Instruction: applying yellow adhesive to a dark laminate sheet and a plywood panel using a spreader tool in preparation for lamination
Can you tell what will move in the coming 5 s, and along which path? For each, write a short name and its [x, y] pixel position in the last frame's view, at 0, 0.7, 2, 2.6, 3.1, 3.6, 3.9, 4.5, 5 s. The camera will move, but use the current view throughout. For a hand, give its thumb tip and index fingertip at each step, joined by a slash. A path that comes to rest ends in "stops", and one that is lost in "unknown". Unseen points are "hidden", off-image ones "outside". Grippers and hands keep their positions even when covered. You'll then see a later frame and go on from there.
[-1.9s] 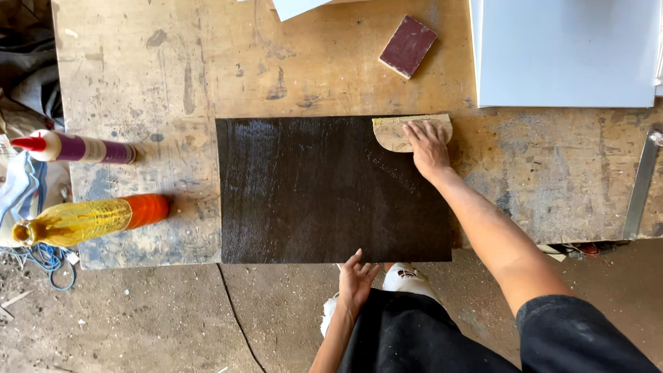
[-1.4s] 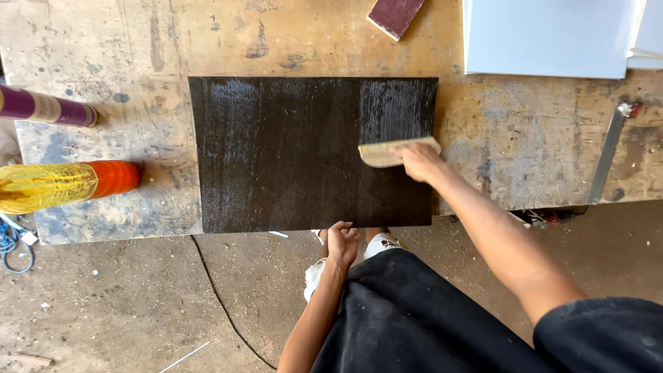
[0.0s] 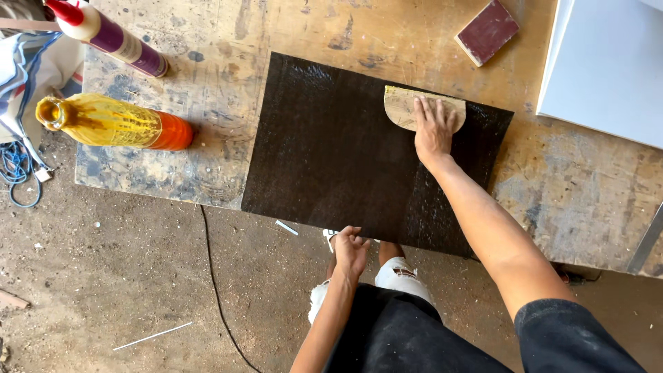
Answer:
half-round glue spreader: [423, 109] [402, 189] [377, 91] [374, 95] [374, 96] [380, 96] [357, 130] [290, 249] [319, 67]
dark laminate sheet: [373, 155] [368, 155] [370, 156] [372, 158] [366, 158] [365, 164] [353, 168] [345, 172] [333, 182]
left hand: [361, 230]/[350, 228] [359, 234]/[351, 231] [352, 222]/[334, 224] [351, 226]/[333, 223] [348, 225]/[335, 230] [347, 219]/[343, 221] [344, 226]/[342, 225] [318, 280]/[306, 267] [326, 224]/[305, 221]
right hand: [427, 123]/[416, 99] [413, 202]/[396, 187] [373, 105]/[363, 83] [371, 107]/[361, 85] [375, 110]/[363, 87] [383, 111]/[371, 91] [377, 145]/[360, 130] [312, 262]/[292, 249] [316, 91]/[301, 65]

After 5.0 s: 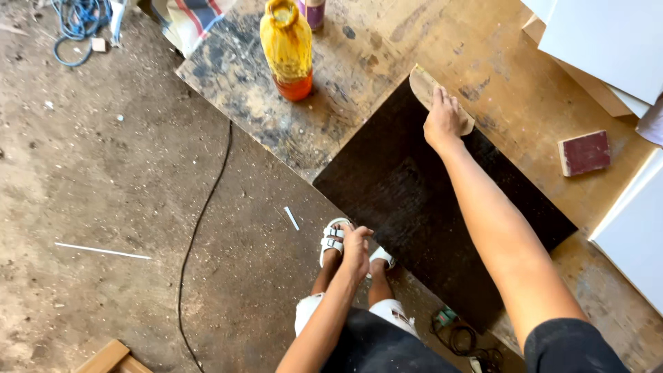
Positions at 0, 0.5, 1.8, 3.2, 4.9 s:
half-round glue spreader: [439, 99] [431, 106] [294, 4] [279, 25] [279, 25]
dark laminate sheet: [440, 202] [442, 200] [400, 264] [494, 258] [582, 366]
left hand: [373, 234]/[353, 221] [381, 227]/[347, 224] [314, 281]/[313, 261] [307, 183]/[328, 193] [346, 196]/[372, 147]
right hand: [436, 117]/[435, 90] [426, 116]/[426, 95] [319, 56]/[270, 19] [473, 339]/[459, 338] outside/[527, 346]

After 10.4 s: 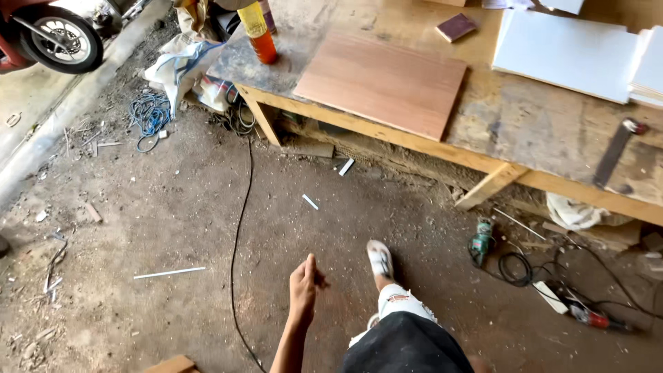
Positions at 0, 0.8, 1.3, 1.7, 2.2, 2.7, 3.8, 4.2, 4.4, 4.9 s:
half-round glue spreader: hidden outside outside outside outside outside [438, 90] [442, 89] [442, 87] [437, 47]
plastic bottle of yellow adhesive: [257, 29] [257, 29] [257, 29] [257, 29] [256, 17] [256, 5] [289, 46] [293, 43] [295, 40] [352, 31]
reddish plywood panel: [381, 83] [385, 97] [387, 89] stops
left hand: [318, 257]/[322, 273] [315, 106]/[300, 94] [302, 125]/[302, 112] [285, 85]/[266, 70] [278, 31]/[245, 24] [272, 22]/[245, 10] [302, 71]/[309, 59] [305, 67]/[313, 56] [307, 64]/[316, 55] [355, 63]/[368, 46]
right hand: [461, 357]/[462, 364] [436, 142]/[456, 147] [397, 117]/[422, 124] [320, 65]/[323, 44] [256, 5]/outside outside [438, 91]/[445, 103] [442, 89]/[448, 107] [441, 88]/[446, 103] [432, 60]/[438, 61]

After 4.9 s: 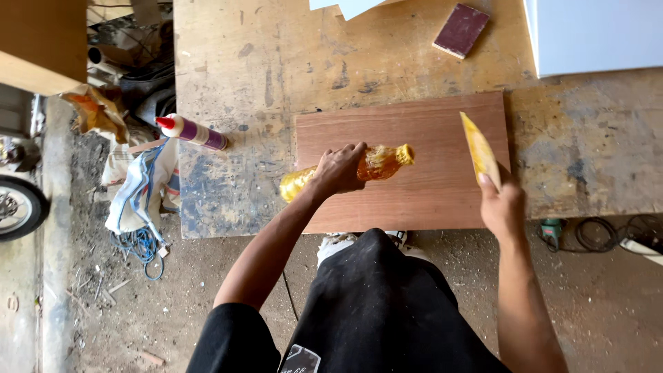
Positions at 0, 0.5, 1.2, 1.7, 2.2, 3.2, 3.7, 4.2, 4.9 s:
half-round glue spreader: [481, 153] [433, 169] [394, 159] [312, 168] [367, 146] [395, 154] [293, 135] [387, 169] [290, 198]
plastic bottle of yellow adhesive: [347, 171] [260, 157] [184, 179] [177, 182] stops
left hand: [359, 185]/[363, 151] [284, 178]/[270, 139] [208, 190]/[188, 181] [253, 222]/[214, 207] [257, 222]/[218, 210] [259, 225]/[243, 224] [242, 213]/[235, 223] [245, 216]/[236, 221] [251, 220]/[227, 218]
right hand: [482, 177]/[487, 167] [443, 195]/[433, 172] [380, 185]/[393, 172] [306, 189]/[315, 179] [355, 158]/[364, 157] [386, 155]/[393, 155] [290, 133]/[298, 134] [384, 180]/[393, 177] [290, 214]/[295, 216]

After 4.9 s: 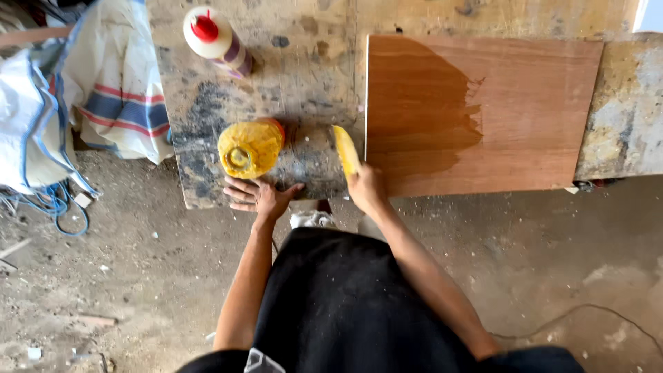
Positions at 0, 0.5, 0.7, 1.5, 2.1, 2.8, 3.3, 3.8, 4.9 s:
half-round glue spreader: [347, 153] [450, 132] [431, 129] [439, 70] [423, 59] [418, 101] [411, 216] [457, 67] [452, 60]
left hand: [307, 185]/[257, 178] [305, 184]/[240, 165] [304, 186]/[237, 166] [271, 156]/[246, 167] [271, 161]/[248, 171] stops
right hand: [357, 177]/[358, 178] [460, 152]/[458, 143] [433, 157]/[433, 145] [448, 76]/[433, 59] [426, 68]/[414, 51] [426, 113]/[410, 101] [425, 225]/[408, 215] [459, 74]/[448, 60] [454, 69]/[443, 53]

